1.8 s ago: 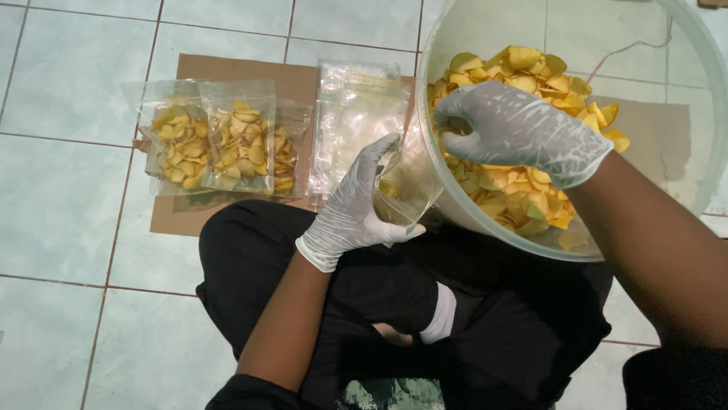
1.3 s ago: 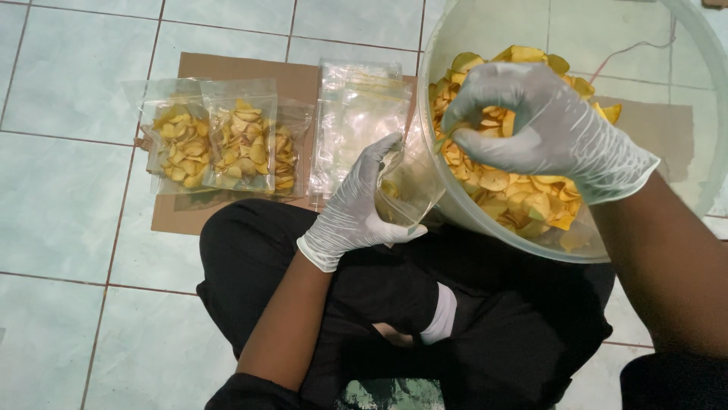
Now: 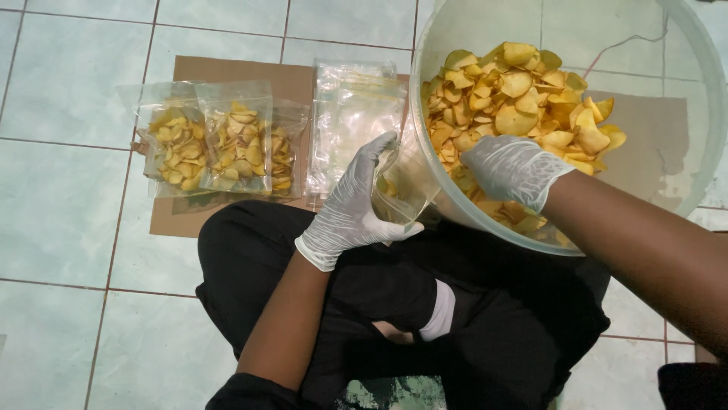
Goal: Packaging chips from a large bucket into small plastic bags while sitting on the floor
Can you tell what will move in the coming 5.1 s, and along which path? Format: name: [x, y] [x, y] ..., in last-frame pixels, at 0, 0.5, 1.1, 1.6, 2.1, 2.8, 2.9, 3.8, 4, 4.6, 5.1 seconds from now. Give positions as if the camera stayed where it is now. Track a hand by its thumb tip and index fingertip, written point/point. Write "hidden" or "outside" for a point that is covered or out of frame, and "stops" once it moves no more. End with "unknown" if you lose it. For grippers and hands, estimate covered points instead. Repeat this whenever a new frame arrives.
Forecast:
thin yellow chip: hidden hidden hidden hidden hidden hidden hidden [445, 117] [432, 149] hidden hidden
right hand: [462, 178]/[452, 166] [459, 171]/[452, 165] [447, 143]/[440, 141] [457, 125]/[451, 131] [447, 136]/[447, 148] [421, 199]/[418, 154] [419, 193]/[421, 154] [459, 110]/[460, 111] [437, 137]/[446, 141] [448, 143]/[440, 133] [448, 195]/[429, 171]

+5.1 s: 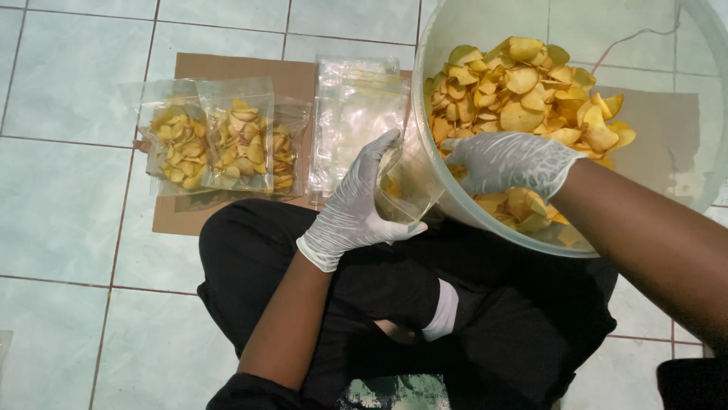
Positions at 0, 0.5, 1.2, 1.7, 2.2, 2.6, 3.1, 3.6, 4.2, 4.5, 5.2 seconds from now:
large golden chip: hidden hidden hidden hidden [449, 129] [469, 104] [431, 158] [390, 187] stops
right hand: [452, 195]/[433, 170] [458, 145]/[446, 138] [448, 188]/[423, 167] [434, 192]/[426, 175] [457, 122]/[438, 104] [496, 83]/[466, 80] [430, 138]/[438, 137] [447, 124]/[432, 120] [433, 191]/[433, 169] [439, 183]/[437, 164] [461, 173]/[457, 160]

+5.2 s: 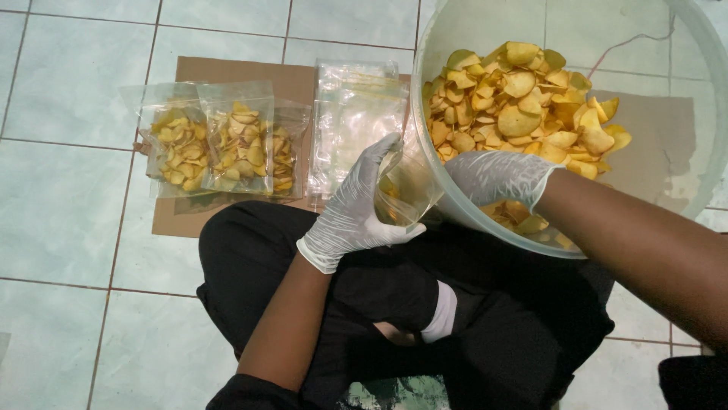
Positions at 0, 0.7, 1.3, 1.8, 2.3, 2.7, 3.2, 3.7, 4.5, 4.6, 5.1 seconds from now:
oval yellow chip: hidden hidden hidden hidden hidden hidden hidden hidden [456, 123] [446, 137] [391, 188]
right hand: [460, 177]/[456, 164] [458, 183]/[454, 173] [459, 181]/[454, 173] [459, 185]/[454, 178] [441, 176]/[434, 170] [444, 166]/[437, 163] [437, 200]/[427, 183] [423, 180]/[422, 157] [467, 109]/[471, 101] [461, 122]/[471, 113] [441, 143]/[442, 138]

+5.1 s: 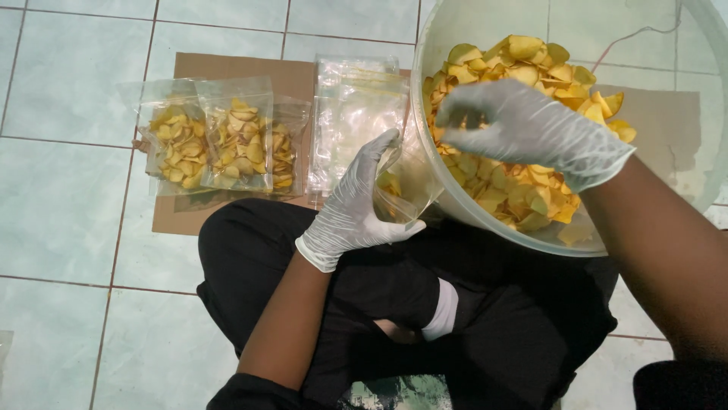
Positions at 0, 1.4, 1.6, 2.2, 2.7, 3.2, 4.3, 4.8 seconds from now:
small yellow chip: hidden hidden [451, 133] [443, 174] hidden hidden hidden hidden
right hand: [441, 137]/[441, 132] [443, 171]/[437, 151] [462, 139]/[456, 129] [453, 180]/[439, 168] [446, 202]/[440, 178] [443, 206]/[434, 185] [467, 141]/[448, 141] [456, 146]/[446, 148]

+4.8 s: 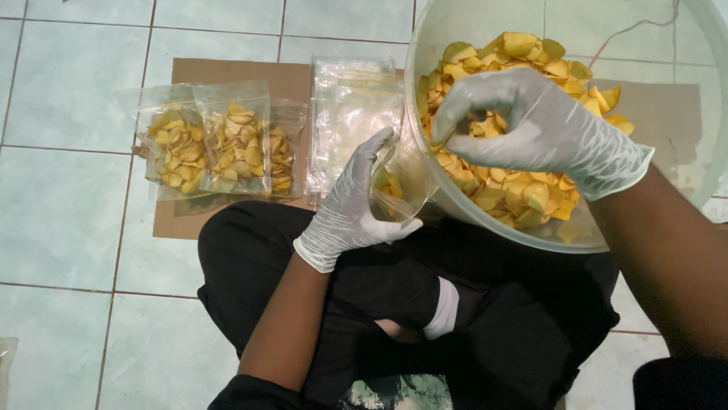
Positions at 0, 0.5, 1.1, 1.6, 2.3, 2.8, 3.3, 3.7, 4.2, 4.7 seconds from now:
large round yellow chip: hidden hidden [459, 132] [448, 82] [385, 178] [386, 178] [384, 179] [385, 178] [385, 177] hidden
small round yellow chip: hidden hidden hidden hidden hidden hidden hidden [455, 97] [420, 150] [385, 179]
right hand: [449, 143]/[439, 146] [467, 155]/[459, 138] [457, 138]/[460, 130] [472, 72]/[462, 58] [445, 106]/[436, 106] [448, 158]/[435, 132] [444, 130]/[446, 129] [461, 108]/[461, 110] [436, 170]/[455, 166] [447, 140]/[441, 147]

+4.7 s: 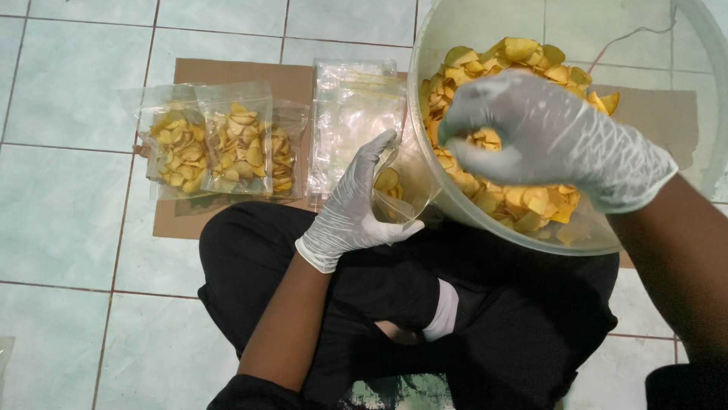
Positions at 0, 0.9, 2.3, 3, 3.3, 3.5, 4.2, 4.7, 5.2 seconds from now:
thin yellow chip: hidden hidden hidden hidden hidden [455, 112] [470, 119] [439, 161] hidden
right hand: [451, 142]/[444, 149] [457, 153]/[439, 120] [453, 152]/[438, 128] [452, 148]/[444, 143] [451, 122]/[448, 119] [456, 116]/[458, 109] [475, 122]/[479, 120] [456, 164]/[441, 151] [462, 145]/[443, 125]

